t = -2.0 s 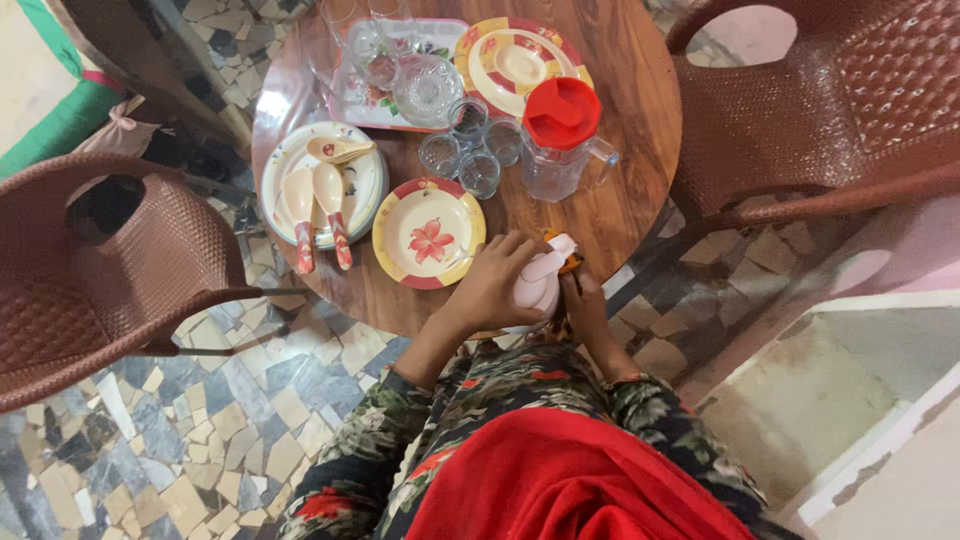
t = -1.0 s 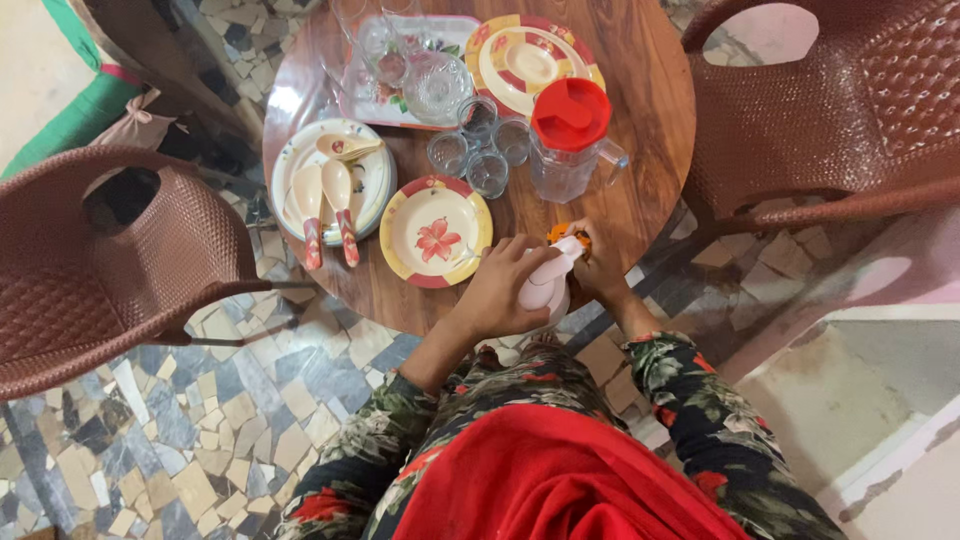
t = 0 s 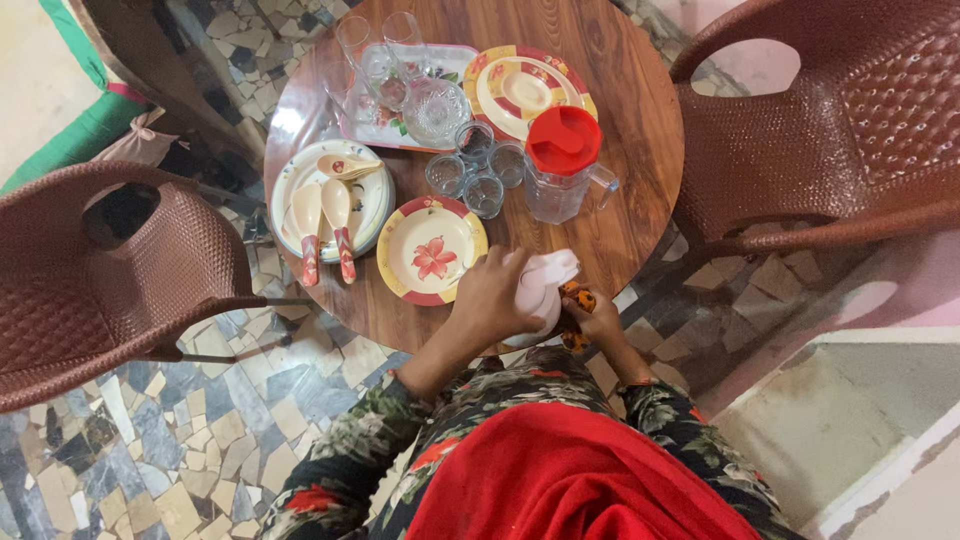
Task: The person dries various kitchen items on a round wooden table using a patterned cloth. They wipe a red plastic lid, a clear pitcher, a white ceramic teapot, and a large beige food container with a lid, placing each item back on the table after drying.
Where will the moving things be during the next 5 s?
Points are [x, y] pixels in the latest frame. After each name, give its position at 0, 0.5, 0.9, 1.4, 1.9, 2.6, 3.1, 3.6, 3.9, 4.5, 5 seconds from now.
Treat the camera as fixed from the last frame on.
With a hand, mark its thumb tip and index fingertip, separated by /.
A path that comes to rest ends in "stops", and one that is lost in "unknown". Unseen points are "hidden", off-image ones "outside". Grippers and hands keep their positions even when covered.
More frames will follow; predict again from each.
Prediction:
white thermos teapot: [540, 294] [542, 253] [549, 246] [553, 233] [549, 215] [537, 215] stops
orange and black patterned cloth: [576, 310] [568, 309] [566, 307] [562, 300] [525, 318] [498, 417] outside [348, 501] [275, 385] [303, 374] [435, 456]
left hand: [538, 324]/[528, 251] [538, 269]/[546, 200] [542, 260]/[560, 195] [545, 248]/[559, 177] [508, 261]/[506, 190] [507, 406]/[528, 398] outside [368, 457]/[394, 494] [304, 358]/[333, 362] [321, 350]/[353, 377] [397, 341]/[422, 347]
right hand: [564, 300]/[570, 294] [555, 291]/[568, 280] [553, 290]/[568, 275] [553, 276]/[566, 261] [524, 307]/[543, 290] [496, 411]/[529, 414] outside [333, 513]/[370, 495] [228, 396]/[258, 379] [267, 385]/[285, 375] [455, 427]/[451, 436]

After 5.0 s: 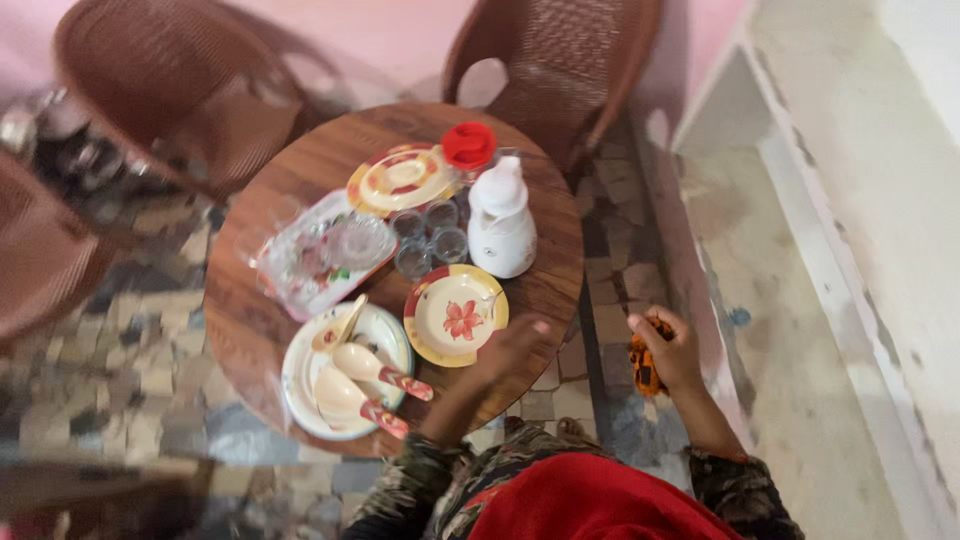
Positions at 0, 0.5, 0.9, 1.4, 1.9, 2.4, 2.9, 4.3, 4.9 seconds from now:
orange and black patterned cloth: [648, 354] [550, 130] [497, 105] [509, 125] [484, 149] [466, 146] [460, 160] [451, 175] [448, 199]
yellow and red oval lidded dish: [403, 179] [403, 179] [403, 179] [403, 179] [418, 163] [402, 160] [385, 158] stops
floral tray with glassware: [326, 253] [326, 253] [326, 253] [345, 245] [343, 243] [360, 245] [314, 239] stops
small glass cup: [414, 260] [414, 260] [414, 260] [414, 260] [414, 260] [414, 260] [414, 260] [436, 251] [431, 247]
small glass cup: [408, 225] [408, 225] [408, 225] [408, 225] [408, 225] [408, 225] [408, 225] [421, 202] [425, 213]
small glass cup: [441, 216] [441, 216] [441, 216] [441, 216] [441, 216] [441, 216] [441, 216] [459, 202] [462, 210]
small glass cup: [449, 246] [449, 246] [449, 246] [449, 246] [449, 246] [449, 246] [449, 246] [449, 246] [471, 236]
left hand: [538, 329]/[549, 329] [412, 269]/[417, 268] [407, 227]/[407, 230] [397, 211]/[377, 219] [388, 209]/[376, 214] [399, 225]/[392, 238] [395, 264]/[393, 269] [422, 250]/[397, 231] [465, 239]/[447, 228]
right hand: [635, 322]/[639, 333] [510, 113]/[511, 108] [475, 90]/[474, 90] [475, 116]/[477, 124] [456, 142]/[458, 148] [444, 134]/[445, 140] [425, 147]/[432, 166] [446, 193]/[421, 204] [453, 200]/[436, 209]

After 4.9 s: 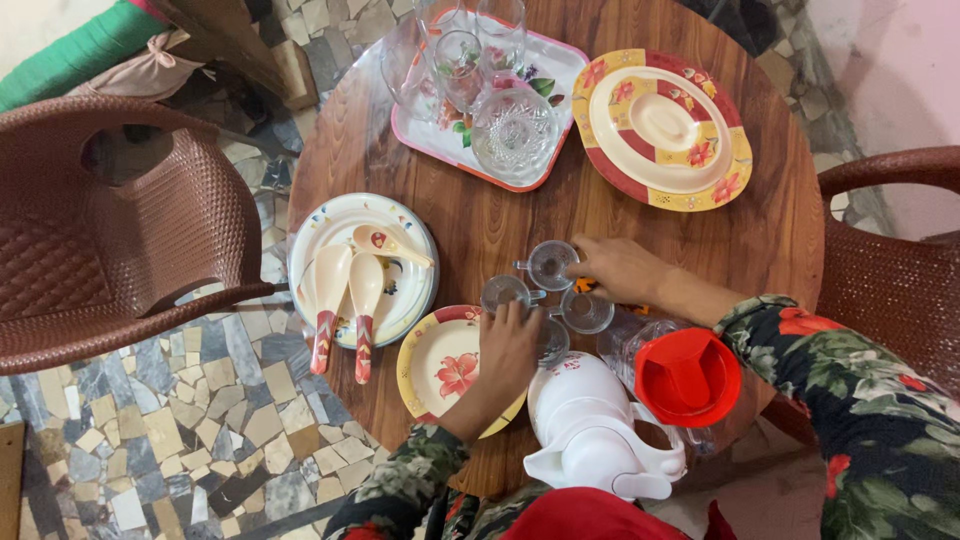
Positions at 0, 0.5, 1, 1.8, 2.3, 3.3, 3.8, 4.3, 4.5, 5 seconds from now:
white thermos teapot: [591, 429] [591, 429] [591, 429] [591, 429] [591, 429] [591, 429] [563, 452] [558, 442] [556, 435] [554, 463]
orange and black patterned cloth: [591, 287] [624, 264] [652, 277] [524, 276] [500, 272] [673, 374] [698, 517] [692, 508] [709, 487] [709, 464]
clear pitcher with red lid: [675, 372] [675, 372] [675, 372] [675, 372] [675, 372] [675, 372] [641, 389] [648, 388] [673, 370] [652, 354]
white plate stack with serving spoons: [362, 270] [362, 270] [362, 270] [358, 271] [382, 252] [371, 274] stops
yellow and red rimmed flower plate: [453, 372] [453, 372] [453, 372] [453, 372] [453, 372] [430, 397] [397, 522] stops
small glass cup: [504, 295] [530, 246] [564, 196] [536, 222] stops
small glass cup: [552, 266] [597, 223] [628, 218] [606, 248] stops
small glass cup: [586, 309] [608, 276] [615, 272] [601, 291] [590, 306] stops
small glass cup: [549, 339] [564, 295] [581, 250] [557, 266] [540, 277] stops
left hand: [532, 340]/[539, 308] [550, 294]/[560, 264] [572, 237]/[588, 219] [295, 313]/[293, 303] [322, 287]/[320, 276] [401, 419]/[401, 412] [484, 477]/[499, 467] [500, 480]/[505, 481] [498, 474]/[503, 475] [490, 493]/[487, 495]
right hand: [592, 295]/[568, 275] [616, 268]/[607, 242] [627, 269]/[634, 228] [483, 275]/[496, 253] [465, 234]/[477, 240] [620, 390]/[638, 319] [659, 473]/[658, 480] [686, 448]/[672, 445] [716, 433]/[699, 427] [702, 408]/[690, 411]

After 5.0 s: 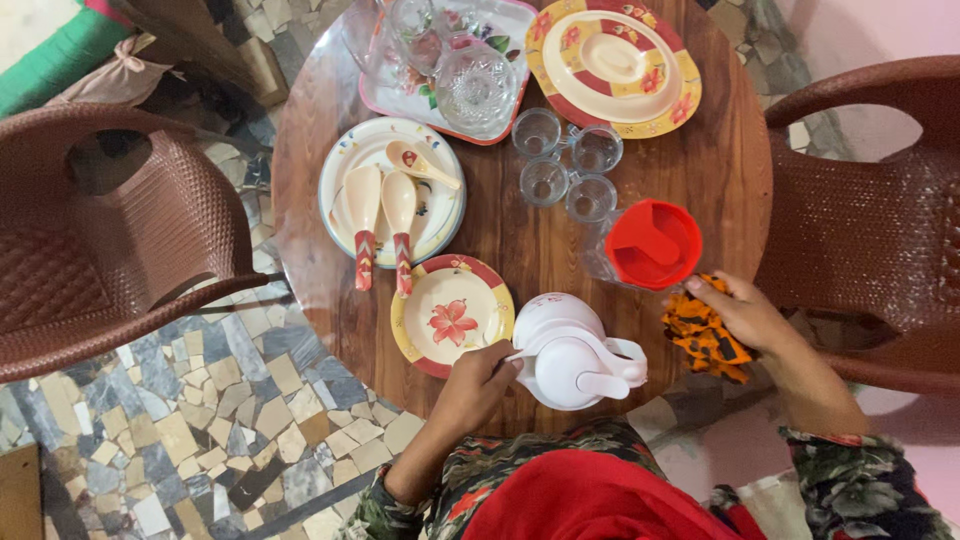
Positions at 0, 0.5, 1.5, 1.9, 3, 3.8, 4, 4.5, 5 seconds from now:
white thermos teapot: [569, 354] [507, 253] [476, 213] [483, 209] [487, 194] [488, 172] stops
orange and black patterned cloth: [705, 330] [729, 300] [667, 281] [583, 293] [597, 250] [575, 252] [576, 256] [563, 369] [666, 382]
clear pitcher with red lid: [643, 245] [690, 209] [683, 177] stops
yellow and red rimmed flower plate: [451, 315] [451, 315] [451, 315] [451, 315] [451, 315] [451, 315] [451, 315] [485, 314] [630, 317]
small glass cup: [543, 181] [543, 181] [543, 181] [543, 181] [558, 188] stops
left hand: [517, 361]/[514, 368] [446, 282]/[458, 271] [440, 259]/[452, 251] [456, 255]/[467, 249] [476, 236]/[481, 229] [493, 223]/[485, 216] [435, 290]/[434, 284] [439, 327]/[427, 307] [573, 318]/[566, 288]
right hand: [693, 281]/[684, 291] [739, 247]/[726, 249] [721, 225]/[718, 236] [592, 243]/[595, 234] [570, 216]/[570, 201] [561, 216]/[570, 190] [564, 224]/[573, 192] [540, 331]/[556, 314] [670, 336]/[681, 341]

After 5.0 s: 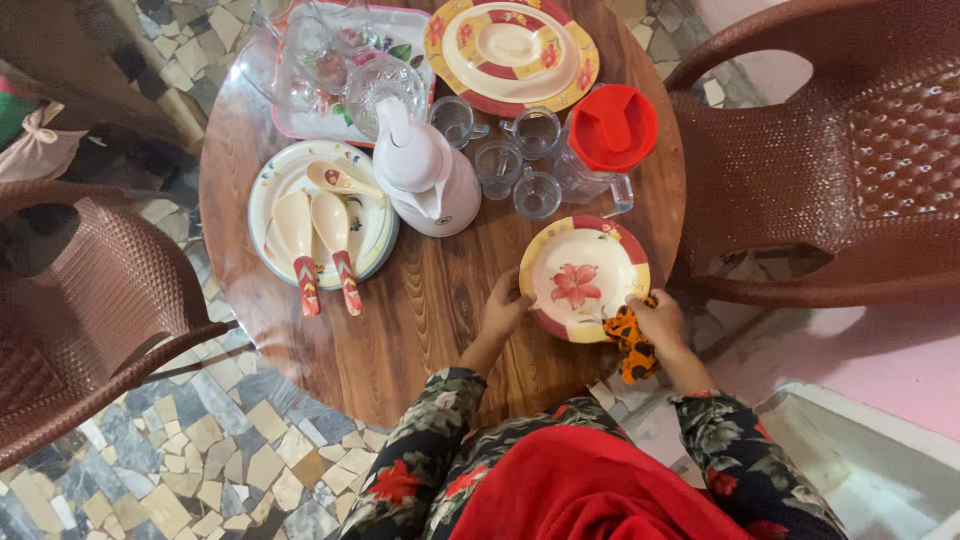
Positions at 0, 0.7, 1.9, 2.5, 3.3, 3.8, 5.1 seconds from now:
orange and black patterned cloth: [630, 341] [568, 375] outside [535, 260] [594, 208] [586, 221] hidden
clear pitcher with red lid: [603, 143] [603, 143] [603, 143] [603, 143] [612, 104] [622, 107] [651, 195]
yellow and red rimmed flower plate: [583, 279] [610, 279] stops
small glass cup: [498, 165] [498, 165] [513, 159] [501, 142] [500, 133] [531, 161] [531, 161]
left hand: [534, 293]/[523, 265] [474, 309]/[476, 301] [543, 210]/[540, 175] [520, 172]/[520, 145] [505, 172]/[511, 149] [509, 173]/[508, 143] unknown
right hand: [627, 296]/[638, 299] [598, 329]/[600, 332] [537, 531]/[539, 521] [546, 223]/[578, 219] [620, 148]/[632, 162] [607, 167]/[633, 164] unknown

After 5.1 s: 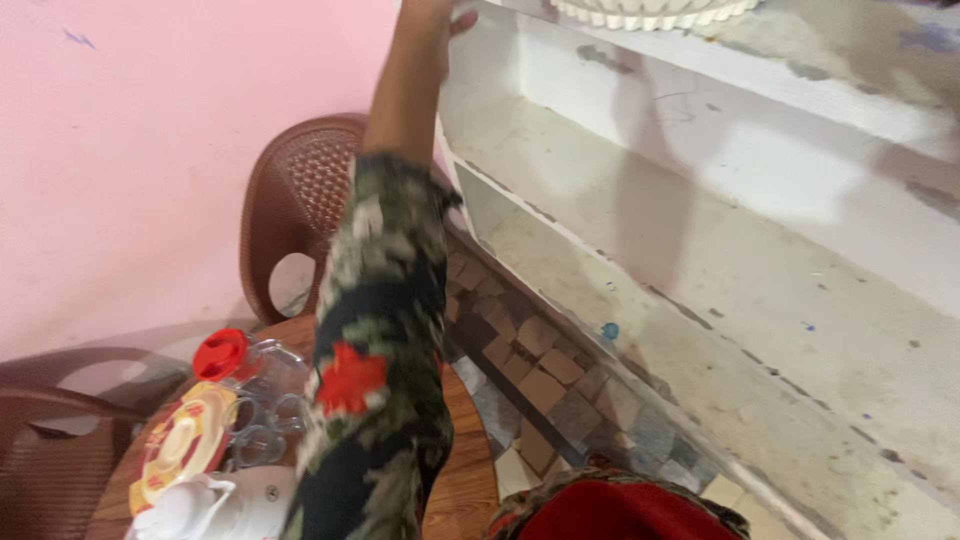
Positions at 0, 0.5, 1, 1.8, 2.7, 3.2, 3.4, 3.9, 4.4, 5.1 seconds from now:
orange and black patterned cloth: hidden hidden [685, 242] [519, 414] [383, 378] [422, 421] [424, 417] [385, 426] [276, 504] [299, 468]
large beige food container: [653, 12] [596, 75] [515, 166] [418, 472] [398, 460] stops
round white container lid with handle: hidden hidden [454, 115] [396, 473] [371, 472] [367, 463] [366, 460] [350, 472] [357, 471] [337, 468]

